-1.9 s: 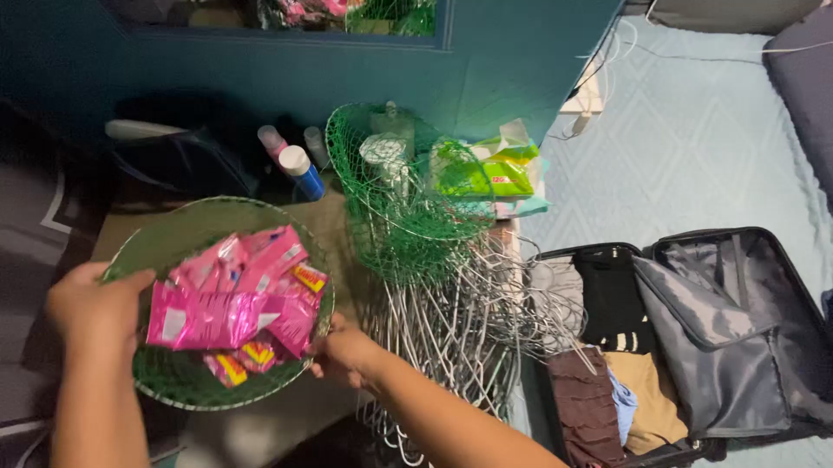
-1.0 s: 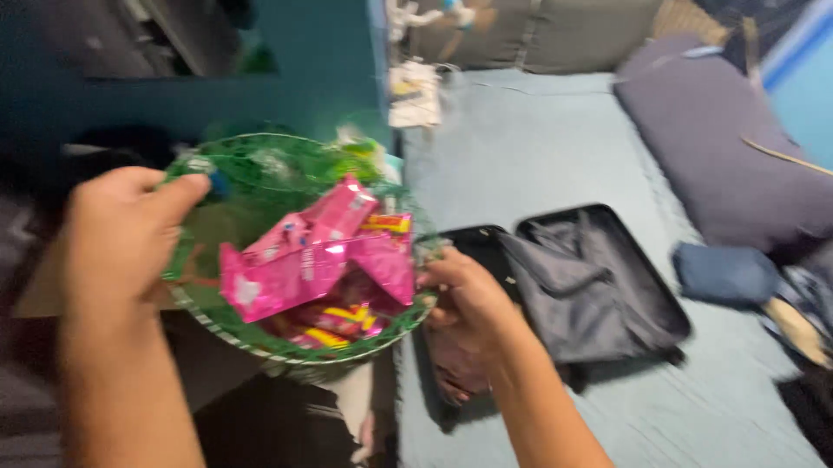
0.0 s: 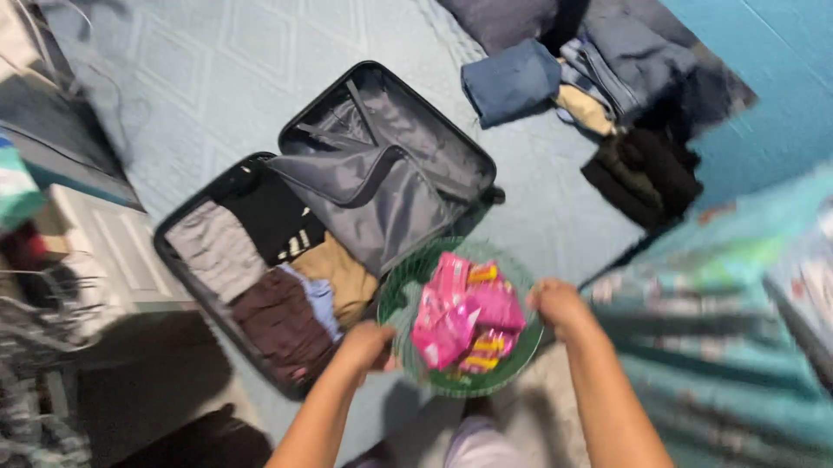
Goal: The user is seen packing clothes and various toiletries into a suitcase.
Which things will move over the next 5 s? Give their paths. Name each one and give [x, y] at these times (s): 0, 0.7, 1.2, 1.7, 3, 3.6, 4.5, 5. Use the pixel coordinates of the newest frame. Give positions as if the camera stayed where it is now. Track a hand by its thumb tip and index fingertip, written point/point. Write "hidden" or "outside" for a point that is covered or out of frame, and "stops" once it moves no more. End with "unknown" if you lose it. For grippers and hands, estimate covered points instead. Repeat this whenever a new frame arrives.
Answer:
green mesh basket of sachets: [461, 317] [461, 314] [492, 311] stops
long pink sachet strip: [456, 322] [453, 281] [477, 234] [450, 295] [398, 226] [405, 272] [377, 204] [481, 205]
left hand: [393, 331]/[391, 345] [412, 301]/[400, 290] [456, 280]/[443, 261] [454, 238]/[467, 239] [349, 221]/[368, 217] [388, 194]/[400, 192] [393, 233]/[369, 177] [427, 221]/[425, 204]
right hand: [530, 302]/[533, 301] [484, 274]/[470, 256] [494, 231]/[488, 226] [475, 303]/[454, 306] [391, 215]/[385, 178] [437, 333]/[433, 337] [345, 183]/[328, 131] [570, 224]/[554, 182]

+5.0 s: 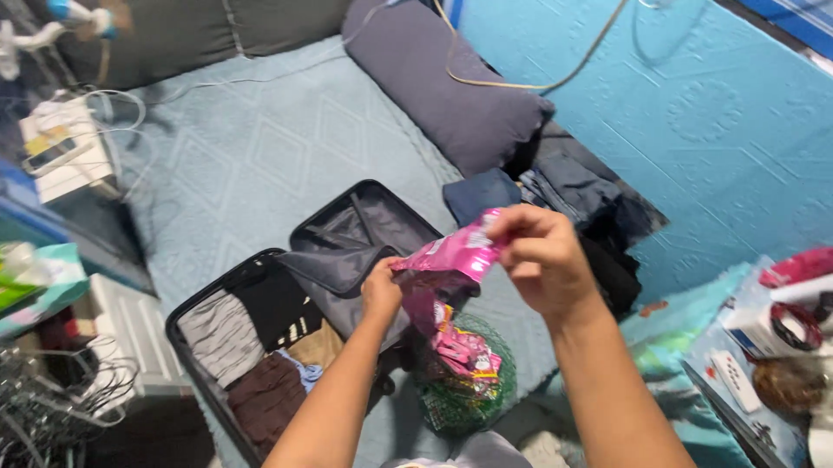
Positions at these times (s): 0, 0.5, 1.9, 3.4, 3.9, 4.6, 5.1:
long pink sachet strip: [449, 260] [507, 307] [460, 269] stops
folded brown and light blue clothes: [269, 394] [269, 394] [243, 394] [380, 282] [468, 246] [449, 234] [477, 230]
gray suitcase divider flap: [341, 286] [341, 286] [341, 286] [341, 286] [342, 286] [246, 349] [257, 340]
gray suitcase straps with buckle: [358, 221] [358, 221] [358, 221] [358, 221] [358, 221] [358, 221] [359, 244]
left hand: [405, 279]/[402, 265] [429, 264]/[427, 260] [285, 425]/[257, 435] [340, 343]/[334, 336] [417, 315]/[407, 304] [284, 387]/[268, 392] [354, 256]/[356, 257]
right hand: [510, 259]/[497, 232] [596, 319]/[601, 318] [344, 369]/[342, 367] [408, 292]/[401, 285] [486, 255]/[480, 245] [462, 238]/[455, 234] [483, 237]/[477, 242]

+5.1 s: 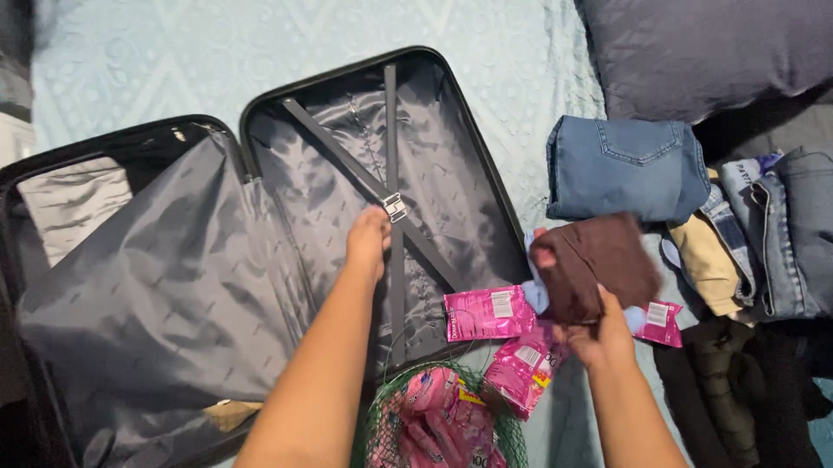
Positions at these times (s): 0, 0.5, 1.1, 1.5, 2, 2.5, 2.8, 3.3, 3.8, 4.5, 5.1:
gray suitcase straps with buckle: [393, 207] [400, 215] [403, 218] [401, 225] [399, 223] [404, 222] [399, 212] [411, 216] stops
left hand: [379, 214]/[383, 215] [395, 203]/[392, 214] [406, 208]/[398, 216] [400, 215]/[398, 224] [399, 216]/[401, 227] [399, 211]/[397, 224] [405, 203]/[396, 197] [409, 218]/[403, 199] [409, 218]/[400, 202] [412, 217]/[401, 207] [408, 218]/[397, 208]
right hand: [599, 289]/[580, 285] [401, 224]/[405, 218] [410, 224]/[406, 223] [414, 227]/[411, 227] [406, 225]/[405, 222] [414, 227]/[417, 220] [411, 221]/[402, 226] [419, 218]/[411, 220] stops

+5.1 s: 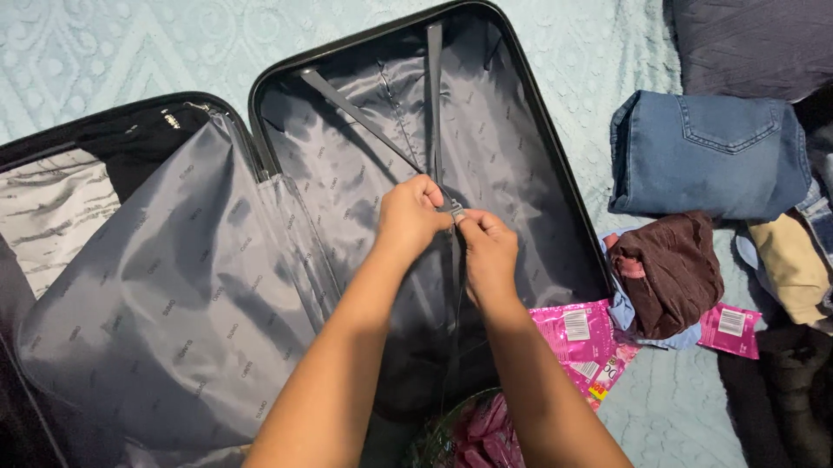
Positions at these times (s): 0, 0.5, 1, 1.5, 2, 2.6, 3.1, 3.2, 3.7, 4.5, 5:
long pink sachet strip: [586, 343] [586, 343] [586, 343] [586, 343] [586, 343] [586, 343] [588, 393] [586, 391] [621, 316] stops
folded brown and light blue clothes: [664, 277] [664, 277] [664, 277] [664, 277] [664, 277] [664, 277] [664, 277] [664, 277] [664, 277] [695, 253] [357, 278]
gray suitcase straps with buckle: [456, 212] [453, 213] [447, 221] [447, 216] [442, 208] [461, 273] [423, 148] [423, 148] [499, 434] [378, 130] [378, 130]
left hand: [449, 218]/[436, 205] [442, 213]/[440, 205] [444, 220]/[430, 204] [442, 218]/[426, 214] [437, 211]/[429, 209] [401, 169]/[406, 168] [501, 371]/[479, 371] [500, 373]/[495, 369] [535, 458]/[526, 443] [441, 256]/[469, 264] [346, 290]/[309, 267]
right hand: [461, 216]/[454, 213] [463, 213]/[456, 211] [458, 216]/[458, 219] [454, 218]/[450, 215] [447, 216]/[453, 207] [466, 261]/[470, 252] [555, 356]/[553, 300] [572, 353]/[568, 312] [638, 324]/[620, 337] [705, 308]/[664, 250] [401, 285]/[391, 276]

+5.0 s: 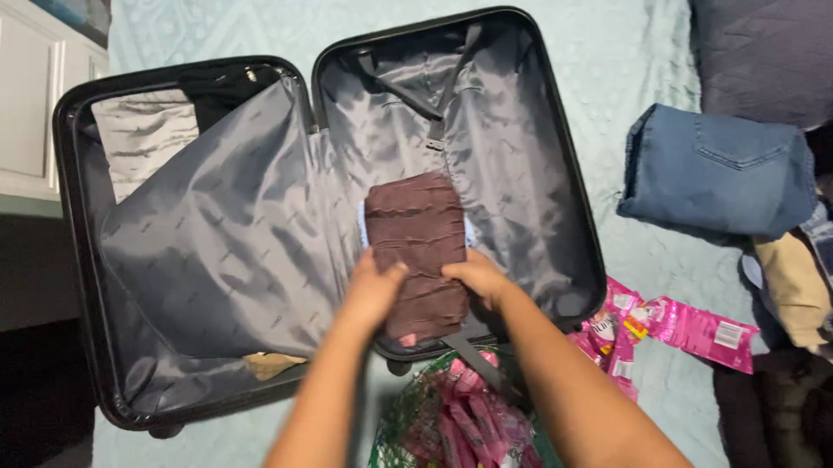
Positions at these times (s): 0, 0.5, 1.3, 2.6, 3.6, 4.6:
long pink sachet strip: [644, 322] [644, 322] [644, 322] [644, 322] [644, 322] [624, 358]
folded tan garment: [273, 364] [273, 364] [279, 366] [227, 387] [517, 245] outside
gray suitcase divider flap: [215, 241] [215, 241] [213, 238] outside stops
left hand: [402, 266]/[372, 244] [430, 339]/[423, 246] [243, 284]/[237, 290] [233, 370]/[263, 333] [501, 296]/[464, 262] [573, 335]/[587, 363]
right hand: [448, 272]/[440, 263] [453, 313]/[428, 234] [305, 379]/[297, 377] [321, 321]/[283, 342] [529, 268]/[556, 231] [594, 406]/[584, 384]

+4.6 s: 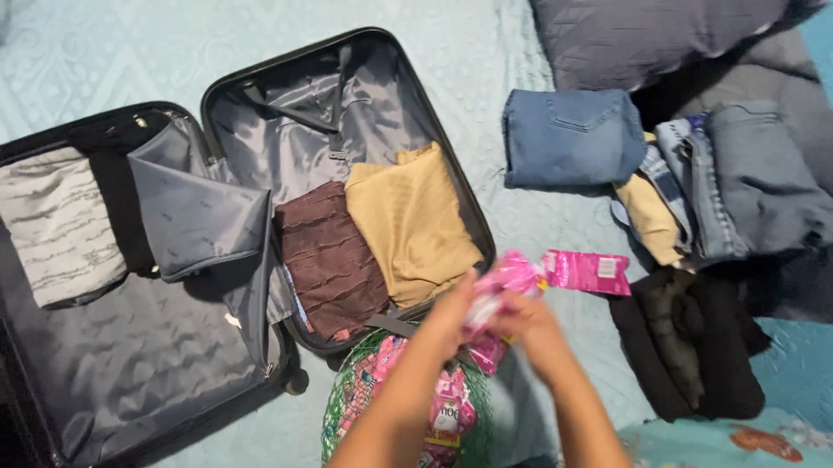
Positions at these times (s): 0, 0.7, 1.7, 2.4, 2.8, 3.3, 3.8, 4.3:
long pink sachet strip: [518, 283] [369, 310] outside hidden outside outside outside outside
left hand: [471, 274]/[490, 294] [281, 340]/[333, 296] unknown
right hand: [491, 322]/[482, 309] [458, 288]/[445, 274] unknown

